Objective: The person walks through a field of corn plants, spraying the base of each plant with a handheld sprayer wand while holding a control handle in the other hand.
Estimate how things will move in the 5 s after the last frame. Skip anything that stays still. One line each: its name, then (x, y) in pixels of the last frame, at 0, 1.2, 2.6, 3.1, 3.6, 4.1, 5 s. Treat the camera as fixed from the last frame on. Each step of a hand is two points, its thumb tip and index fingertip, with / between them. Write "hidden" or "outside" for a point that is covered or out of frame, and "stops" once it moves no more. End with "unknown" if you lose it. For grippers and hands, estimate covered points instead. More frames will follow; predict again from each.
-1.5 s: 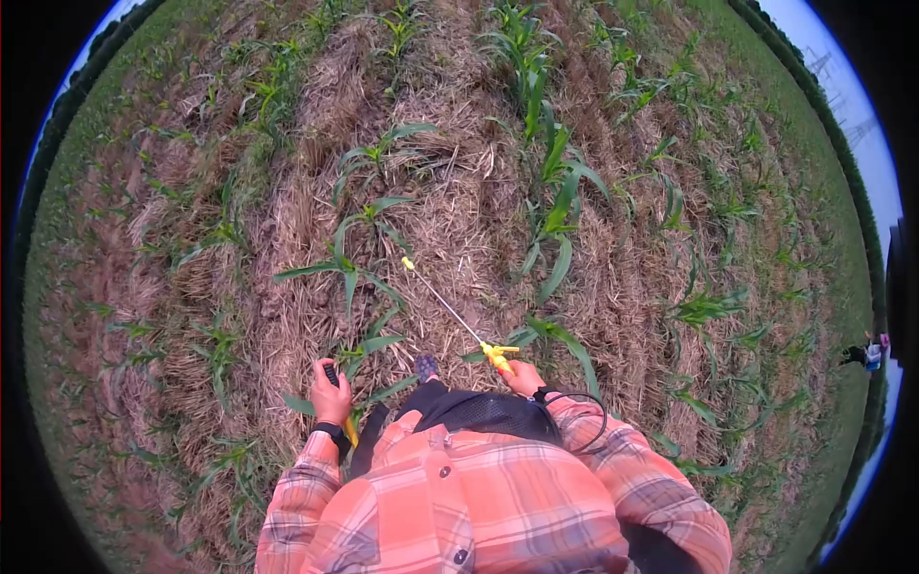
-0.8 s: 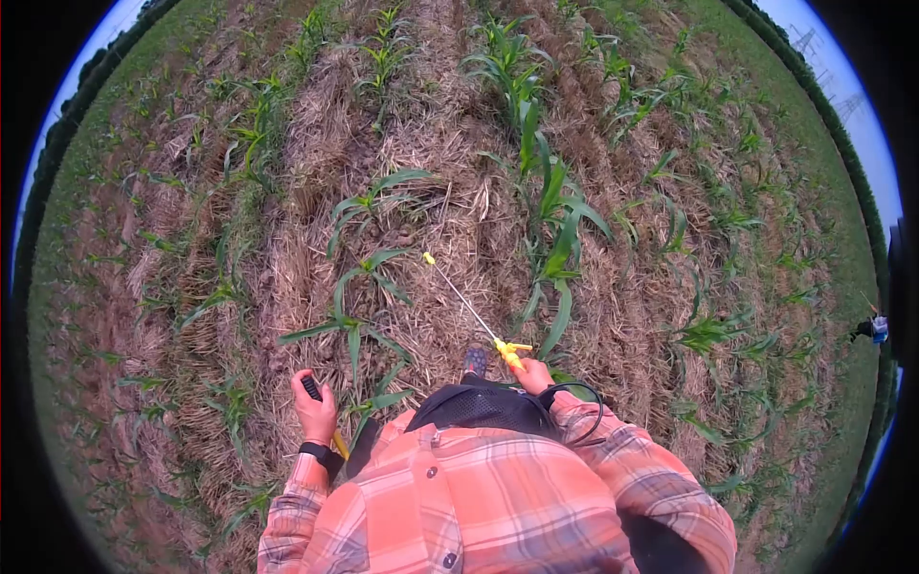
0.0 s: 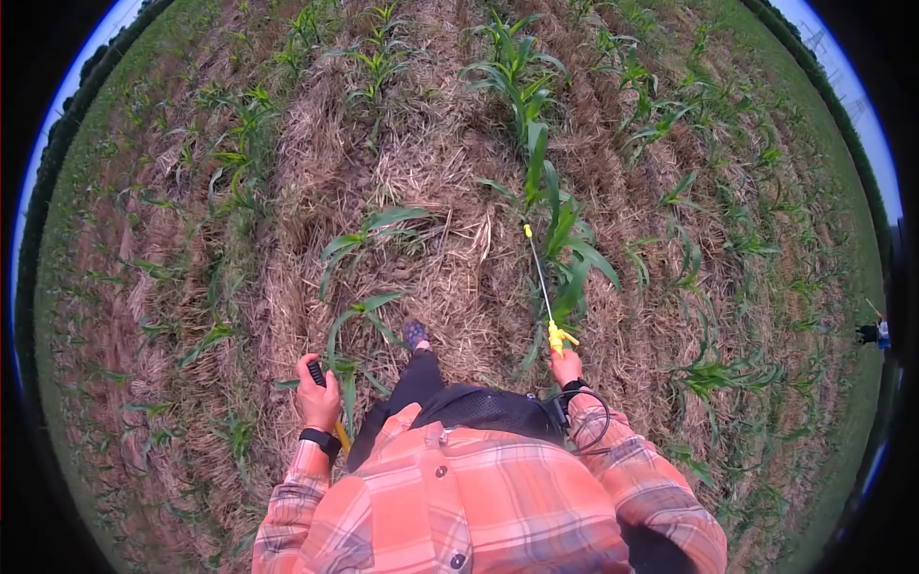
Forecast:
yellow sprayer wand with metal shaft: (546, 296) (417, 171) (422, 81) (419, 69) (481, 40) (448, 37) (420, 32)
yellow pump lever with black grip: (317, 375) (291, 172) (333, 52) (326, 47) (309, 26) (329, 23) (334, 17)
left hand: (326, 372)/(313, 358) (301, 173)/(292, 163) (340, 54)/(336, 47) (331, 47)/(327, 43) (316, 26)/(310, 22) (334, 23)/(329, 19) (340, 19)/(335, 14)
right hand: (553, 350)/(553, 359) (462, 199)/(467, 203) (456, 95)/(460, 101) (444, 78)/(451, 87) (483, 54)/(487, 65) (461, 48)/(470, 57) (447, 39)/(452, 47)

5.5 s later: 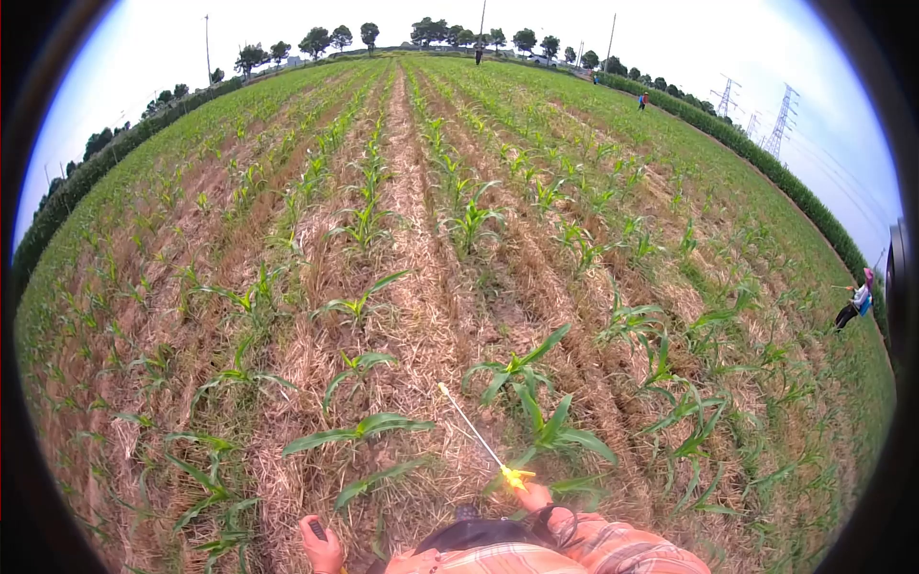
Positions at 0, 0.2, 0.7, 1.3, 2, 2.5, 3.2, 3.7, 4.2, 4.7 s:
yellow sprayer wand with metal shaft: (482, 442) (490, 433) (476, 430) (460, 424) (464, 428) (499, 427) (500, 398) (480, 386) (491, 368) (458, 332)
yellow pump lever with black grip: (319, 531) (319, 529) (321, 527) (316, 536) (313, 536) (315, 527) (317, 509) (331, 482) (333, 440) (316, 401)
left hand: (329, 532)/(315, 520) (328, 530)/(316, 518) (330, 528)/(318, 516) (325, 537)/(313, 525) (320, 535)/(309, 524) (322, 525)/(310, 513) (326, 506)/(314, 495) (339, 480)/(328, 468) (341, 439)/(331, 426) (325, 401)/(316, 390)
right hand: (515, 490)/(520, 492) (513, 487)/(514, 494) (501, 487)/(500, 487) (497, 469)/(494, 483) (492, 468)/(493, 479) (511, 455)/(508, 464) (529, 425)/(508, 434) (516, 413)/(495, 424) (517, 395)/(504, 409) (489, 362)/(476, 372)

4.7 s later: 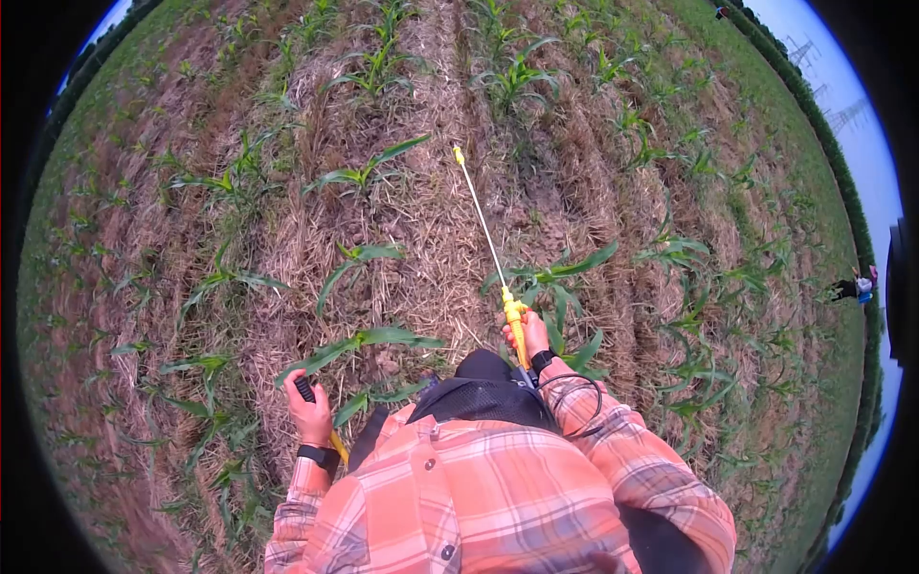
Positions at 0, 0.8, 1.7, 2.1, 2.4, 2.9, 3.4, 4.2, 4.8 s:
yellow sprayer wand with metal shaft: (494, 258) (515, 197) (489, 151) (477, 134) (469, 116) (464, 100) (478, 89) (488, 65) (464, 48)
yellow pump lever with black grip: (306, 390) (345, 258) (338, 161) (326, 130) (322, 124) (334, 96) (365, 73) (363, 58) (341, 49)
left hand: (317, 387)/(304, 374) (357, 258)/(345, 242) (348, 163)/(339, 150) (336, 132)/(329, 121) (331, 125)/(325, 114) (343, 98)/(336, 88) (373, 75)/(366, 65) (369, 60)/(364, 53) (348, 51)/(342, 44)
right hand: (529, 309)/(509, 317) (544, 236)/(530, 242) (514, 182)/(506, 189) (507, 165)/(493, 171) (498, 145)/(484, 151) (497, 128)/(483, 135) (512, 113)/(498, 119) (501, 83)/(507, 89) (470, 71)/(475, 71)

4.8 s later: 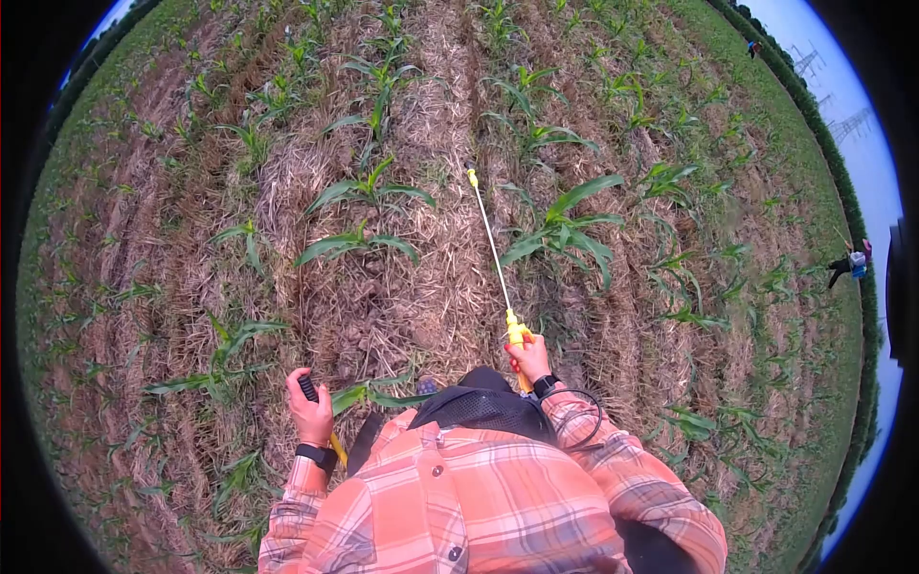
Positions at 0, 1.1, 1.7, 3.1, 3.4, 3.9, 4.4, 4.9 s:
yellow sprayer wand with metal shaft: (501, 280) (483, 219) (530, 191) (501, 103) (450, 70) (494, 60) (557, 79) (482, 36)
yellow pump lever with black grip: (309, 389) (328, 299) (362, 227) (351, 86) (333, 57) (393, 39) (388, 15) (388, 22)
left hand: (321, 387)/(307, 372) (340, 297)/(328, 280) (372, 230)/(363, 214) (356, 89)/(352, 80) (343, 58)/(335, 50) (397, 42)/(394, 34) (395, 18)/(390, 12) (393, 24)/(389, 20)
right hand: (508, 344)/(515, 342) (504, 275)/(521, 263) (534, 241)/(550, 232) (502, 131)/(518, 129) (476, 100)/(483, 93) (507, 86)/(519, 84) (552, 102)/(565, 98) (489, 54)/(502, 53)

